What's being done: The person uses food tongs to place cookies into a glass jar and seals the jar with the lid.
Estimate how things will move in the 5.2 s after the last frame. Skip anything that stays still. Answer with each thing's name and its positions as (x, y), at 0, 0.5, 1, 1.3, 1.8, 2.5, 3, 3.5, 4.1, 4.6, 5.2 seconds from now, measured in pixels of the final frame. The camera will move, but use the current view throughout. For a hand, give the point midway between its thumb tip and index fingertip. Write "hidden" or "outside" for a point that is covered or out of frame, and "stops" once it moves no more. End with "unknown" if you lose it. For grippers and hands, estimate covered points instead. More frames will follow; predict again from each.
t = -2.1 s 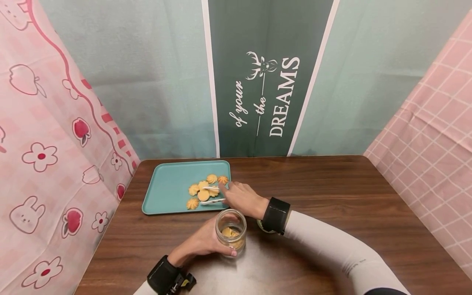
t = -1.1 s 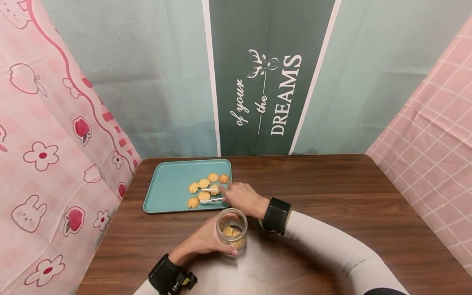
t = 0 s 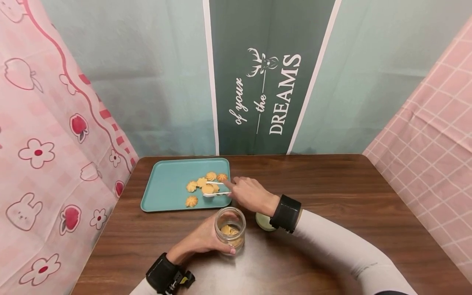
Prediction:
white food tongs: (221, 188) (227, 187) (235, 187) (239, 189) (244, 187) (248, 192) (249, 198) (248, 204) (248, 209) (250, 206) (252, 200)
round golden cookie: (208, 189) (214, 188) (221, 188) (225, 189) (230, 187) (232, 191) (232, 198) (231, 204) (230, 210) (235, 228) (235, 228)
right hand: (229, 190) (236, 189) (245, 189) (250, 190) (257, 190) (262, 194) (265, 200) (265, 206) (265, 210) (266, 207) (266, 201)

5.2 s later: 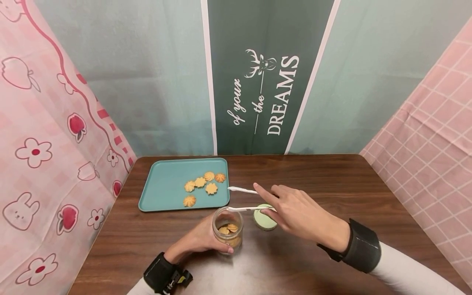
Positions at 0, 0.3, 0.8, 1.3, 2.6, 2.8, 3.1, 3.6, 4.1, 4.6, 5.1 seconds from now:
white food tongs: (249, 200) (249, 197) (246, 192) (242, 189) (236, 186) (235, 185) (234, 185) (232, 187) (232, 187) (228, 187) (226, 188)
right hand: (263, 201) (263, 197) (260, 193) (255, 191) (247, 186) (245, 186) (244, 186) (241, 187) (240, 188) (238, 188) (235, 190)

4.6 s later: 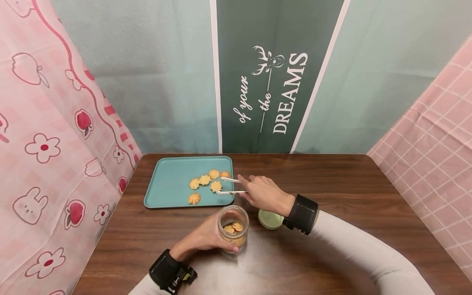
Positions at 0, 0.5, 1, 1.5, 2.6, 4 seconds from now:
flower-shaped yellow cookie: (216, 187) (216, 187) (216, 187) (216, 186) (218, 185) (226, 184)

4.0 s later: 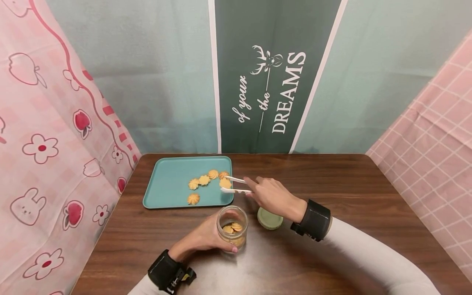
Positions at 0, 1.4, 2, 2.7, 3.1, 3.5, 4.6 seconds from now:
white food tongs: (239, 186) (249, 197) (251, 204) (253, 211) (253, 215) (254, 208) (249, 191)
flower-shaped yellow cookie: (225, 184) (232, 194) (233, 201) (234, 209) (234, 213) (227, 226) (227, 226)
right hand: (250, 190) (264, 200) (267, 208) (267, 215) (266, 217) (266, 210) (261, 194)

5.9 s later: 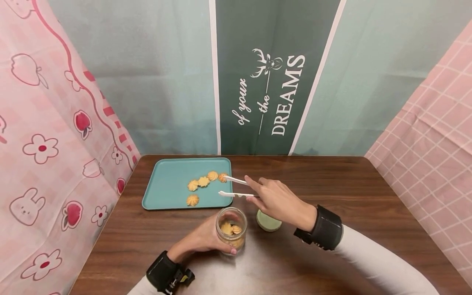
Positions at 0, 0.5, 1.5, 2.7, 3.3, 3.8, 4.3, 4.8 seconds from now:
white food tongs: (239, 188) (235, 188) (227, 190) (218, 193) (212, 195) (206, 195) stops
right hand: (250, 190) (245, 190) (237, 192) (225, 194) (219, 196) (214, 198) stops

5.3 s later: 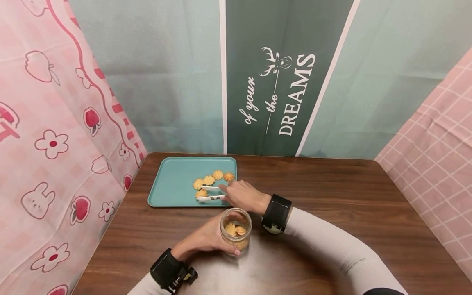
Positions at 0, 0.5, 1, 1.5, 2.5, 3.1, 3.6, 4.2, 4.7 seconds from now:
white food tongs: (214, 193) (218, 190) (224, 187) (227, 188) (241, 185) (246, 185) (252, 188) (255, 199) (256, 212)
ridged golden cookie: (202, 194) (205, 191) (211, 188) (214, 187) (225, 185) (231, 185) (234, 186) (235, 198) (236, 212)
right hand: (224, 197) (227, 194) (233, 191) (238, 190) (253, 189) (259, 188) (265, 191) (270, 203) (272, 216)

